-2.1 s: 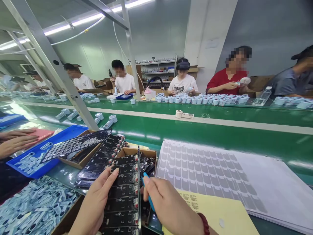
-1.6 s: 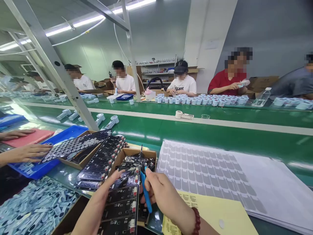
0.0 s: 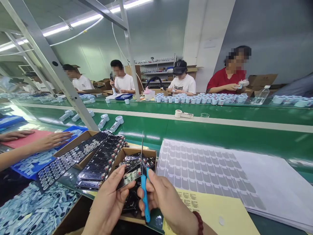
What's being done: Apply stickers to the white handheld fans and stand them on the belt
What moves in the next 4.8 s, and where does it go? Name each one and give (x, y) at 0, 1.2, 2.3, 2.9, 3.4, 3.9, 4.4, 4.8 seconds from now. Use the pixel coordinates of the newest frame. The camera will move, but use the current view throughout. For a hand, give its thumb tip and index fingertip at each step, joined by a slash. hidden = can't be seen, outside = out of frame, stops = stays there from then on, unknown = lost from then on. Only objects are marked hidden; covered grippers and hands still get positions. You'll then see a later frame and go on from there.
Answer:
blue-handled cutters: (144, 191) (137, 226) (147, 195) (151, 184) (148, 186) (147, 173) (146, 182) (146, 195)
black circuit board panel: (104, 158) (104, 158) (94, 180) (111, 187) (124, 193) (125, 196) (122, 198) (121, 200)
right hand: (150, 166)/(152, 191) outside/(140, 231) (144, 195)/(148, 219) (150, 173)/(149, 199) (151, 165)/(149, 193) (143, 164)/(149, 189) (143, 160)/(149, 185) (142, 171)/(147, 200)

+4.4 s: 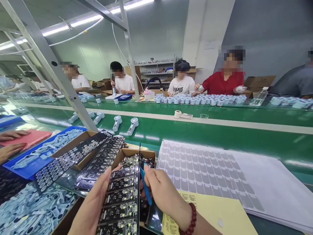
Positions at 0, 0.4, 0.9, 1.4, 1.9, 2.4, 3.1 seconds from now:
blue-handled cutters: (145, 183) (145, 196) (146, 195) (143, 193) (141, 198) (141, 199) (143, 195)
black circuit board panel: (121, 199) (119, 201) (121, 190) (123, 181) (126, 179) (126, 184) (121, 189)
left hand: (121, 173)/(121, 165) (125, 173)/(121, 164) (124, 172)/(118, 161) (122, 176)/(118, 165) (123, 179)/(125, 171) (123, 172)/(124, 164) (114, 168)/(108, 169)
right hand: (142, 161)/(148, 186) (141, 172)/(146, 201) (142, 176)/(148, 205) (141, 173)/(145, 202) (147, 175)/(145, 201) (150, 173)/(148, 201) (146, 192)/(147, 218)

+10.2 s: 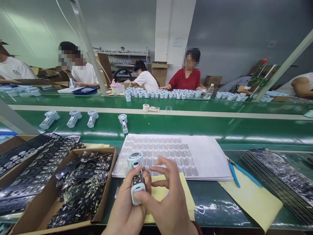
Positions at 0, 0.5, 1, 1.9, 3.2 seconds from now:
white handheld fan: (137, 176) (126, 184) (128, 184) (132, 184) (153, 166)
small clear printed label: hidden hidden hidden (156, 207) (168, 175)
left hand: (141, 168)/(140, 167) (138, 185)/(138, 178) (143, 184)/(142, 178) (131, 176)/(141, 177) (162, 176)/(159, 162)
right hand: (140, 190)/(153, 163) (171, 194)/(167, 194) (161, 206)/(160, 213) (161, 204)/(159, 212) (170, 173)/(173, 180)

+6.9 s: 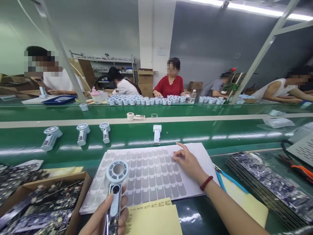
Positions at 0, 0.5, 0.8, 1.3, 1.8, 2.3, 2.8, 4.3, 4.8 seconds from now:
white handheld fan: hidden (115, 200) (113, 207) (106, 212) (104, 219) outside outside (138, 149) (153, 135)
gray sticker: hidden (152, 196) outside outside outside hidden hidden hidden hidden
small clear printed label: hidden hidden hidden hidden hidden (127, 221) (124, 230) hidden hidden
right hand: (175, 157)/(174, 144) (156, 187)/(161, 156) outside/(136, 178) outside/(129, 180) outside/(127, 181) (132, 212)/(132, 222) (126, 222)/(132, 227) (173, 162)/(173, 165) (179, 161)/(175, 165)

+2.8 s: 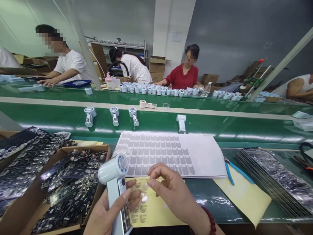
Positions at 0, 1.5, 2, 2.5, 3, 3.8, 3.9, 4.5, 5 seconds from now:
white handheld fan: (117, 193) (156, 128) (169, 119) stops
white handheld fan: (134, 116) (134, 116) (134, 116) (159, 106) (137, 149) (131, 178) (130, 178) (127, 180) (121, 191)
gray sticker: hidden hidden hidden hidden (186, 150) (133, 194) (132, 194) (124, 206) hidden
left hand: (134, 188)/(129, 179) (158, 138)/(156, 130) (158, 115)/(154, 113) (147, 113)/(146, 115) (130, 157)/(132, 150) (134, 164)/(136, 162) (134, 164)/(135, 163) (129, 175)/(132, 167) (134, 190)/(132, 178)
right hand: (147, 181)/(150, 186) (186, 145)/(185, 148) (189, 147)/(185, 150) (187, 153)/(184, 141) (190, 147)/(192, 139) (136, 193)/(144, 164) (136, 194)/(143, 164) (149, 175)/(156, 156) (147, 187)/(148, 194)

